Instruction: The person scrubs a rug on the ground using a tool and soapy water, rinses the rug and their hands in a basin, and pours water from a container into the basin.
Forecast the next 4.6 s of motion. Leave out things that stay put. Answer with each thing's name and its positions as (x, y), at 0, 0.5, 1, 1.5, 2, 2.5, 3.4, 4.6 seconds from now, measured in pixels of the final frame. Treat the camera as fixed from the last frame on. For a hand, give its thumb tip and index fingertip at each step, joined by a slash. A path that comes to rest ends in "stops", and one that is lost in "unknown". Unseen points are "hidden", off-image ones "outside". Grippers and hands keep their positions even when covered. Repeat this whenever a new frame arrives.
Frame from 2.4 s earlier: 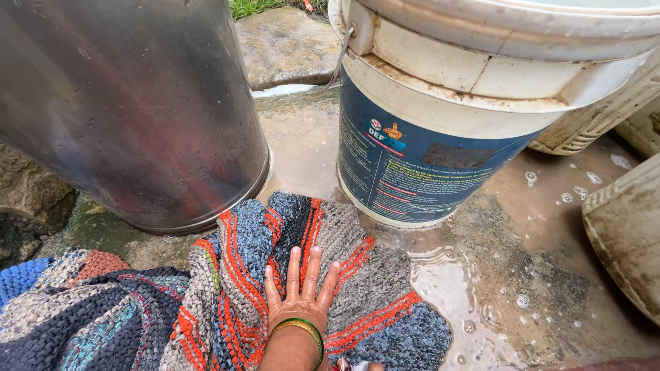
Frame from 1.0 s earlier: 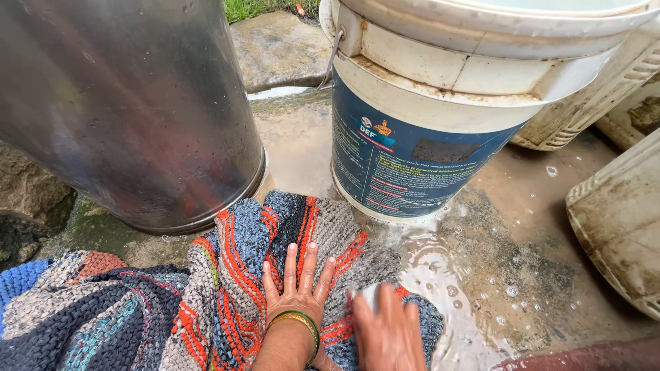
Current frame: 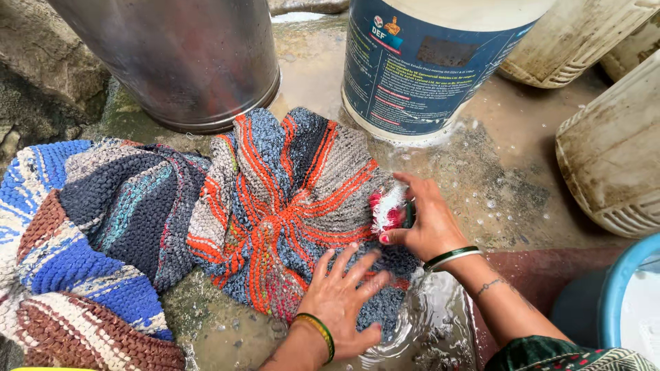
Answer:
red and white scrub brush: (390, 211) (386, 242) (375, 217) (387, 231) (386, 266) (386, 279) (366, 171) (388, 177)
left hand: (376, 332)/(383, 271) (352, 276)/(329, 202) (356, 310)/(336, 201) (350, 314)/(337, 201) (363, 305)/(342, 196) (363, 303)/(343, 196) (368, 301)/(335, 195) (321, 238)/(308, 198)
right hand: (387, 237)/(398, 177) (366, 258)/(393, 224) (365, 225)/(369, 215) (381, 231)/(390, 228) (382, 260)/(388, 257) (384, 267)/(389, 263) (359, 186)/(364, 178) (394, 182)/(401, 170)

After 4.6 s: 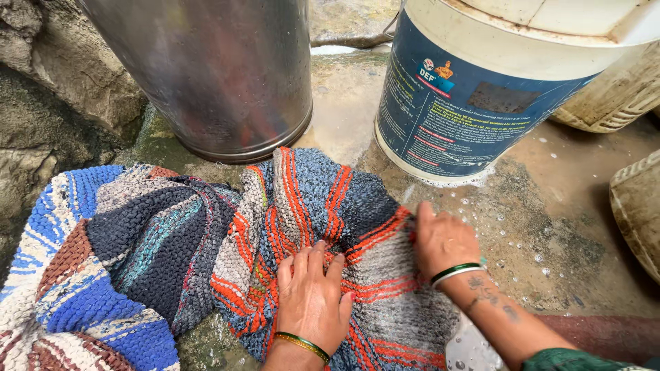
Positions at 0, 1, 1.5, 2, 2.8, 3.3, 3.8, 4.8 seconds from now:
round knitted rug with orange stripes: (325, 268) (367, 268) (365, 275) (360, 282) (363, 280) (366, 274) (378, 277) (366, 257)
red and white scrub brush: (421, 229) (414, 300) (469, 299) (471, 335) (418, 303) (401, 319) (466, 298) (391, 189)
left hand: (351, 297)/(338, 252) (360, 288)/(357, 231) (360, 282)/(354, 232) (361, 283)/(351, 237) (366, 279)/(351, 233) (367, 281)/(354, 233) (372, 339)/(371, 328) (376, 307)/(346, 227)
right hand: (428, 234)/(436, 222) (394, 297)/(402, 293) (454, 305)/(462, 305) (454, 337)/(464, 335) (416, 312)/(416, 306) (395, 332)/(399, 324) (462, 311)/(476, 299) (383, 197)/(388, 192)

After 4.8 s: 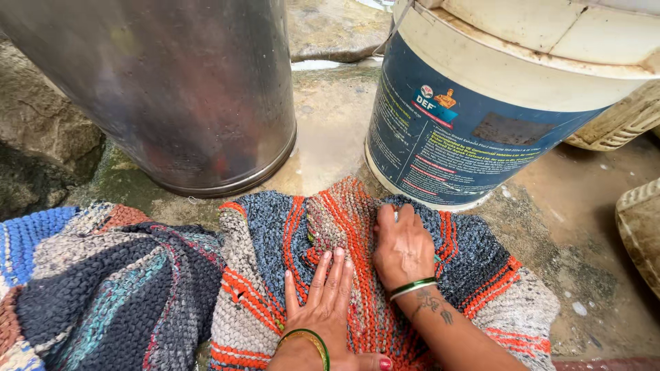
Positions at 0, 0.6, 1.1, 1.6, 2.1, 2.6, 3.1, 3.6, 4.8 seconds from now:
round knitted rug with orange stripes: (366, 299) (377, 347) (372, 323) (371, 322) (366, 321) (364, 316) (371, 312) (367, 306) (361, 289)
red and white scrub brush: (392, 218) (406, 356) (443, 227) (451, 226) (474, 236) (480, 236) (425, 257) (461, 299) (448, 281)
left hand: (380, 361)/(342, 262) outside/(362, 328) (355, 361)/(366, 303) (335, 356)/(364, 298) outside/(362, 300) (370, 364)/(361, 298) (372, 335)/(371, 294) (420, 357)/(405, 259) (394, 315)/(421, 254)
right hand: (383, 228)/(388, 222) outside/(399, 353) (425, 241)/(431, 234) (438, 237)/(449, 232) (459, 238)/(475, 235) (455, 241)/(469, 237) (427, 255)/(441, 251) (447, 292)/(465, 290) (437, 282)/(449, 279)

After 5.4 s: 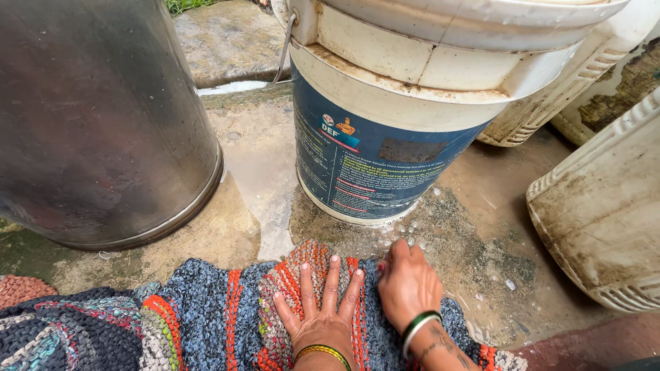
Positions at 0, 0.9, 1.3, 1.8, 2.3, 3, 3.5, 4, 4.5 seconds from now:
round knitted rug with orange stripes: (304, 325) (269, 343) (256, 360) outside outside (233, 364) (238, 341) (239, 341) (236, 350)
red and white scrub brush: (392, 263) outside (412, 353) (353, 264) (346, 273) (369, 344) (332, 253) (326, 247) (324, 246)
left hand: (346, 366)/(357, 269) (275, 287)/(285, 248) outside/(327, 278) outside/(328, 283) outside/(325, 280) outside/(304, 272) outside/(304, 277) (325, 361)/(302, 261) (320, 341)/(303, 264)
right hand: (385, 265)/(397, 267) (375, 356)/(394, 341) (406, 352)/(436, 325) (344, 283)/(347, 271) (341, 284)/(347, 274) (364, 349)/(364, 332) (328, 274)/(330, 262) (328, 256)/(331, 243) (319, 261)/(321, 247)

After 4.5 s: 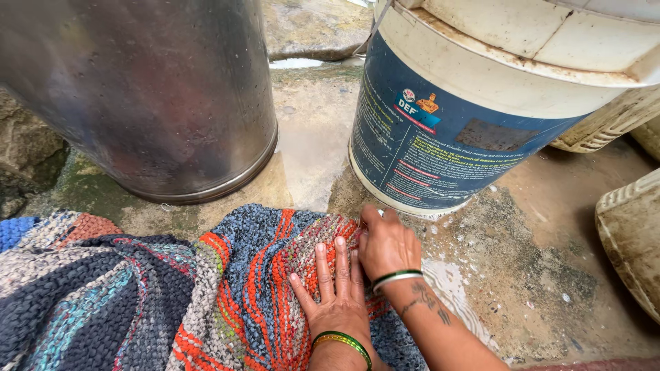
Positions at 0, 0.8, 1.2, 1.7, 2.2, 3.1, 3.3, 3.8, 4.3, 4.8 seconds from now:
round knitted rug with orange stripes: (289, 304) (313, 300) (329, 280) (322, 301) (314, 276) (318, 276) (327, 277) (291, 269) stops
red and white scrub brush: (373, 222) (484, 270) (446, 290) (414, 369) (388, 212) (403, 246) (412, 253) (485, 303) (541, 333) (541, 333)
left hand: (359, 313)/(352, 236) (235, 185)/(239, 171) (405, 318)/(391, 266) (373, 321)/(365, 291) (357, 349)/(346, 231) (357, 348)/(347, 227) (374, 353)/(354, 228) (514, 312)/(481, 272) outside outside
right hand: (367, 236)/(370, 223) (485, 283)/(485, 260) (455, 319)/(432, 284) outside (381, 232)/(380, 224) (391, 254)/(400, 252) (409, 263)/(421, 236) outside outside outside

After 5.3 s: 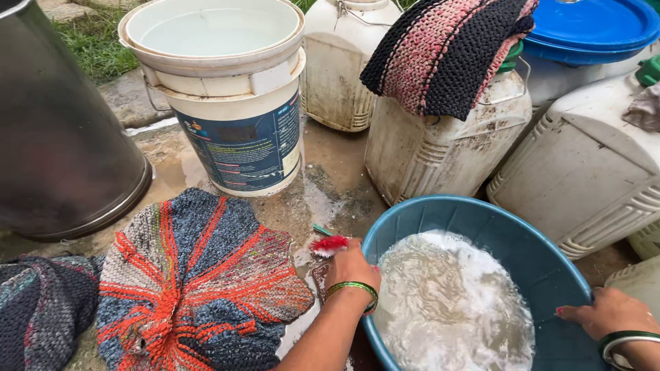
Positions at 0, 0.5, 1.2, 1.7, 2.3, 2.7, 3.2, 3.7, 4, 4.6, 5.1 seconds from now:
blue plastic basin: (476, 299) (363, 254) (285, 212) (349, 246) (271, 258) (280, 225) (304, 215) (354, 266) (379, 274) (409, 266) (386, 257)
open white plastic jerrycan with wire handle: (639, 283) (639, 283) (639, 283) (639, 283) (639, 283) (639, 283) (639, 283) (639, 283) (639, 283) outside outside
left hand: (363, 268)/(356, 235) (256, 259)/(247, 257) (201, 263)/(206, 260) (221, 224)/(212, 223) (157, 213)/(178, 225) (150, 177)/(174, 204) (178, 155)/(216, 190) (265, 253)/(261, 216) (296, 275)/(276, 235) (531, 272)/(488, 213) (484, 262)/(440, 213)
right hand: (554, 307)/(580, 313) (434, 209)/(449, 200) (303, 136)/(304, 125) (419, 201)/(428, 189) (364, 185)/(353, 200) (376, 138)/(374, 163) (400, 130)/(404, 155) (446, 246)/(458, 234) (465, 256)/(473, 232) outside outside

